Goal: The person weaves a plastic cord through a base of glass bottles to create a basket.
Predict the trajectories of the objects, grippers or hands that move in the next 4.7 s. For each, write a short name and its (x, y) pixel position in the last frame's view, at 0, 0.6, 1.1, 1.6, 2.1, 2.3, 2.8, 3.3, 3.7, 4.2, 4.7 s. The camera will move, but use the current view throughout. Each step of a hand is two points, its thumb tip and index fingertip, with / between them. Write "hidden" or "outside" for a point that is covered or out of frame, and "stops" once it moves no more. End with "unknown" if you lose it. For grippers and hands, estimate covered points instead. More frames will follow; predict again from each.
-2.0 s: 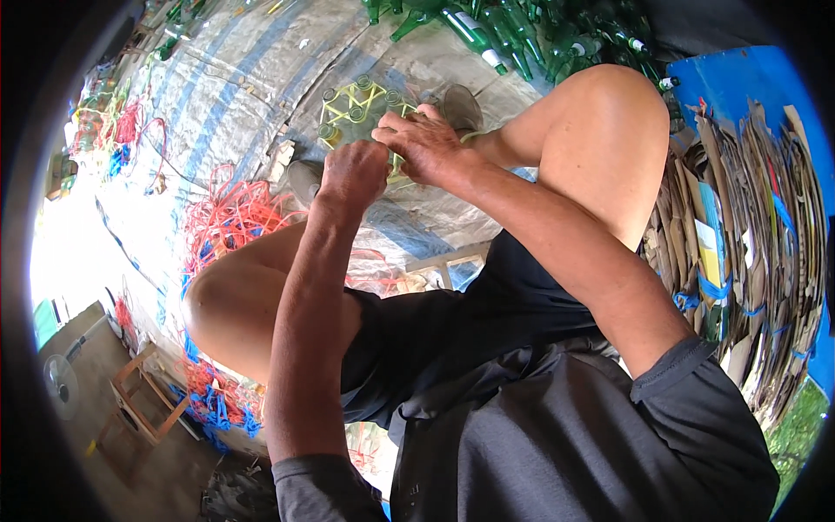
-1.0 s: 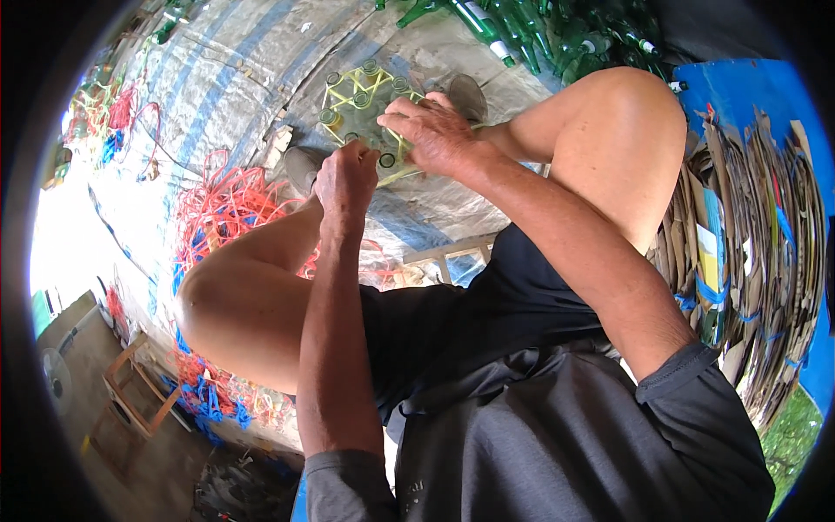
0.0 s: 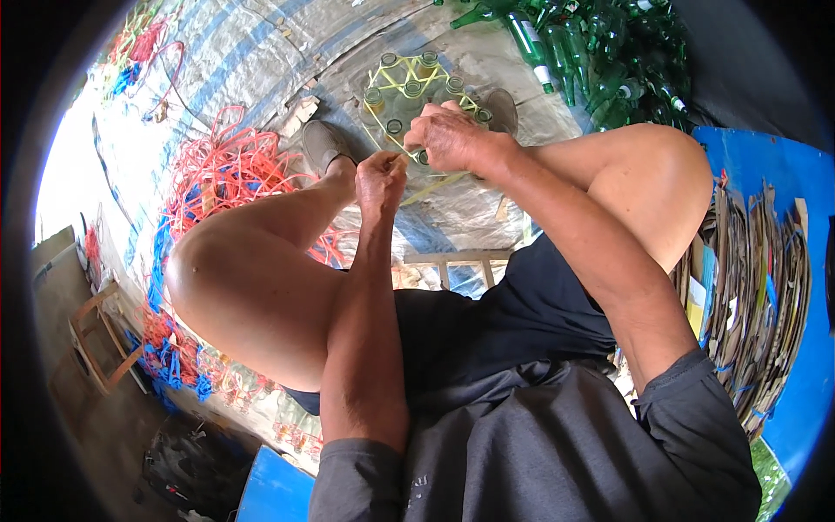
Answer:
yellow-green plastic cord: (406, 154) (407, 151) (408, 146) (412, 145) (426, 142) (428, 140) (424, 140) (425, 138) (419, 142) (410, 148) (403, 148)
left hand: (403, 159)/(400, 159) (411, 150)/(403, 157) (412, 148)/(406, 158) (406, 150)/(392, 167) (411, 152)/(407, 154) (412, 153)/(410, 152) (412, 152)/(412, 152) (412, 153)/(413, 152) (404, 153)/(403, 148) (391, 149)/(383, 121) (385, 152)/(385, 132)
right hand: (432, 149)/(416, 150) (436, 152)/(417, 156) (438, 144)/(424, 147) (443, 142)/(432, 135) (458, 130)/(465, 126) (463, 122)/(468, 119) (463, 106)/(461, 103) (454, 99)/(449, 98) (464, 109)/(460, 109) (459, 165)/(465, 150) (465, 159)/(460, 147)

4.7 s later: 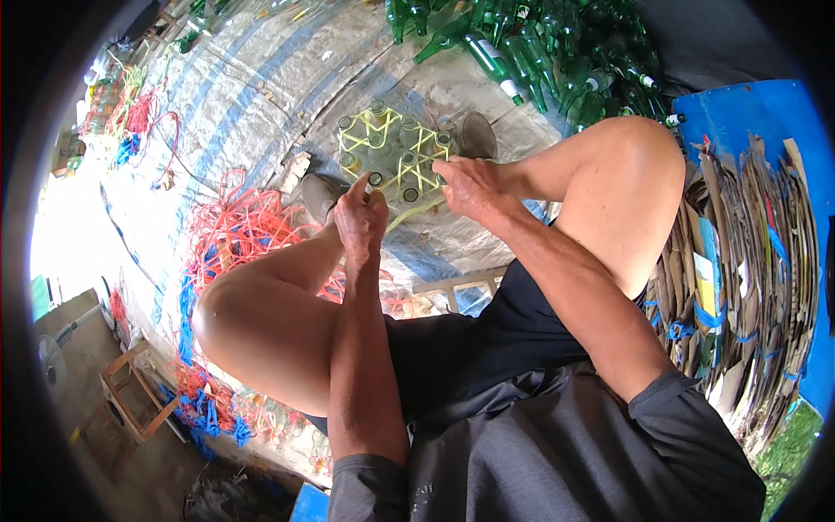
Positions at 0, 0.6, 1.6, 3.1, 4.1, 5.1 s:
bundle of clear glass bottles: (394, 151) (387, 168) (394, 161) (389, 166) stops
yellow-green plastic cord: (390, 188) (406, 203) (406, 192) (382, 204) stops
left hand: (374, 195)/(371, 175) (402, 207)/(398, 199) (400, 192)/(391, 194) (380, 200)/(377, 204) (387, 209)/(391, 213) (388, 206)/(395, 206)
right hand: (448, 187)/(442, 177) (441, 159)/(425, 150) (425, 186)/(401, 164) (419, 190)/(401, 163) (406, 188)/(393, 194) (409, 196)/(406, 201)

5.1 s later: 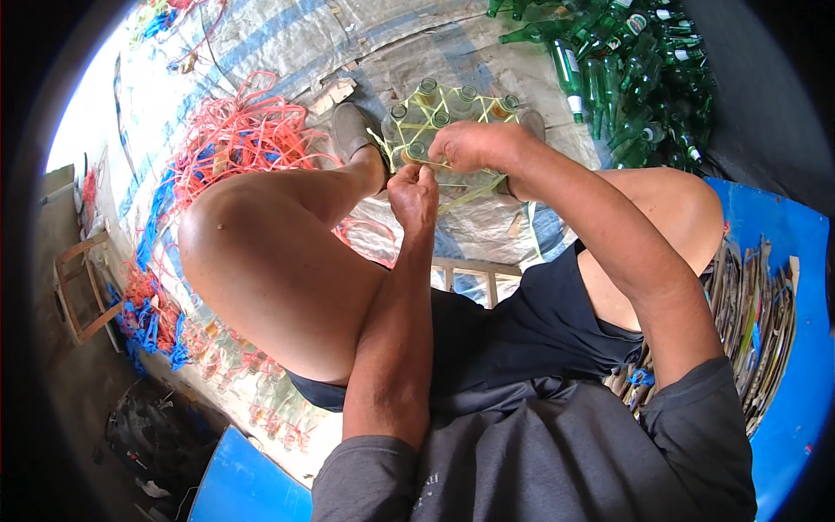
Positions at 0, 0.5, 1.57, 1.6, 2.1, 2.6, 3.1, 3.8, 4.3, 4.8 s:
yellow-green plastic cord: (428, 162) (425, 160) (442, 152) (443, 152) (443, 150) (440, 153) (437, 154) (436, 153) (438, 166) (427, 177)
right hand: (455, 164)/(448, 169) (447, 153)/(445, 154) (469, 116)/(465, 112) (467, 115)/(463, 111) (466, 108)/(452, 104) (454, 101)/(442, 101) (442, 106)/(429, 104) (452, 106)/(442, 106) (454, 171)/(461, 153) (428, 180)/(426, 184)

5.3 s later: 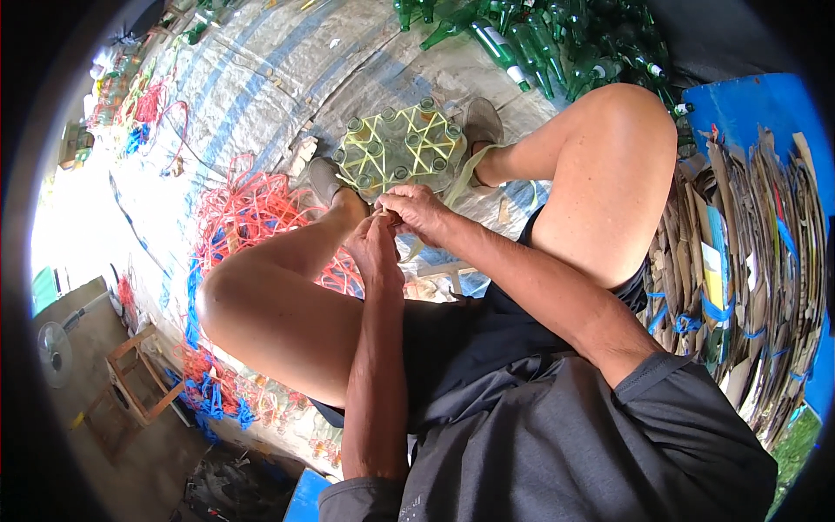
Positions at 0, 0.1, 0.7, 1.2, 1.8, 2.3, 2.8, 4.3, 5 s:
yellow-green plastic cord: (384, 210) (384, 213) (391, 196) (392, 183) (394, 188) (390, 179) (390, 166) (389, 176) (386, 174)
left hand: (384, 214)/(393, 219) (386, 220)/(395, 225) (383, 207)/(385, 206) (389, 189)/(390, 181) (384, 181)/(386, 179) (378, 178)/(381, 173) (382, 175)/(377, 179) (378, 175)/(377, 172) (372, 176)/(373, 171)
right hand: (379, 198)/(377, 208) (379, 199)/(377, 208) (390, 201)/(392, 211) (395, 192)/(400, 194) (406, 195)/(409, 201) (393, 182)/(406, 185) (393, 152)/(395, 157) (395, 168)/(398, 162) (394, 171)/(397, 171)

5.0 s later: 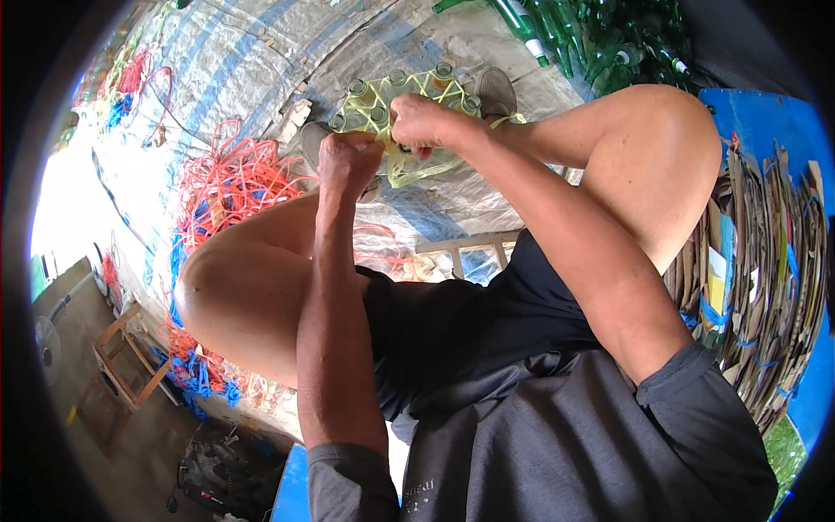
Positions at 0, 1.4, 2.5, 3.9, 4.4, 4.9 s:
left hand: (374, 146)/(375, 140) (375, 145)/(368, 156) (375, 142)/(373, 145) (374, 146)/(368, 151) (376, 142)/(374, 150) (381, 141)/(376, 146)
right hand: (399, 141)/(402, 142) (387, 139)/(390, 138) (400, 142)/(404, 139) (391, 143)/(400, 145) (399, 159)/(402, 160) (410, 193)/(409, 192)

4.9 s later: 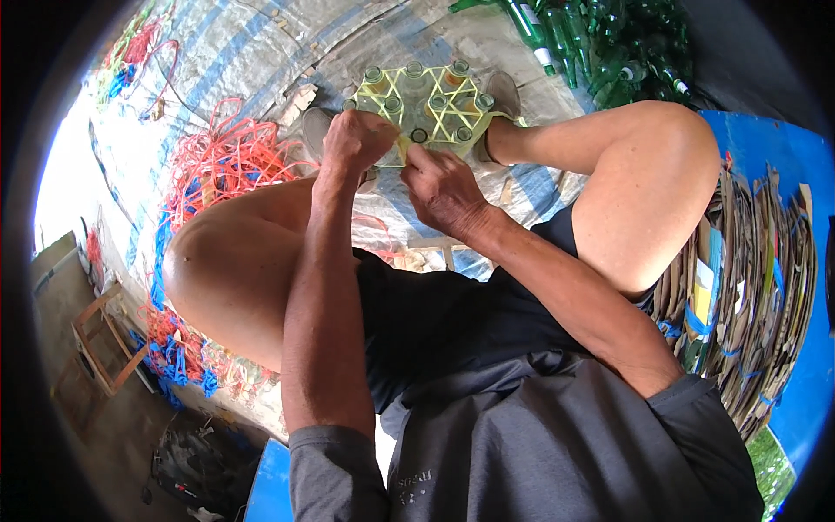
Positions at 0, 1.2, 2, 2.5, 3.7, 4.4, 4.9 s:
yellow-green plastic cord: (403, 144) (404, 147) (430, 160) (432, 164) (456, 157) (459, 175) (467, 181)
left hand: (389, 130)/(383, 135) (394, 127)/(384, 126) (431, 128)/(425, 125) (468, 193)/(467, 159) (454, 192)/(451, 193) stops
right hand: (415, 184)/(414, 182) (416, 190)/(410, 186) (536, 189)/(529, 172) (551, 130)/(546, 113) (499, 113)/(493, 122) (457, 157)/(463, 166) (456, 164)/(451, 168)

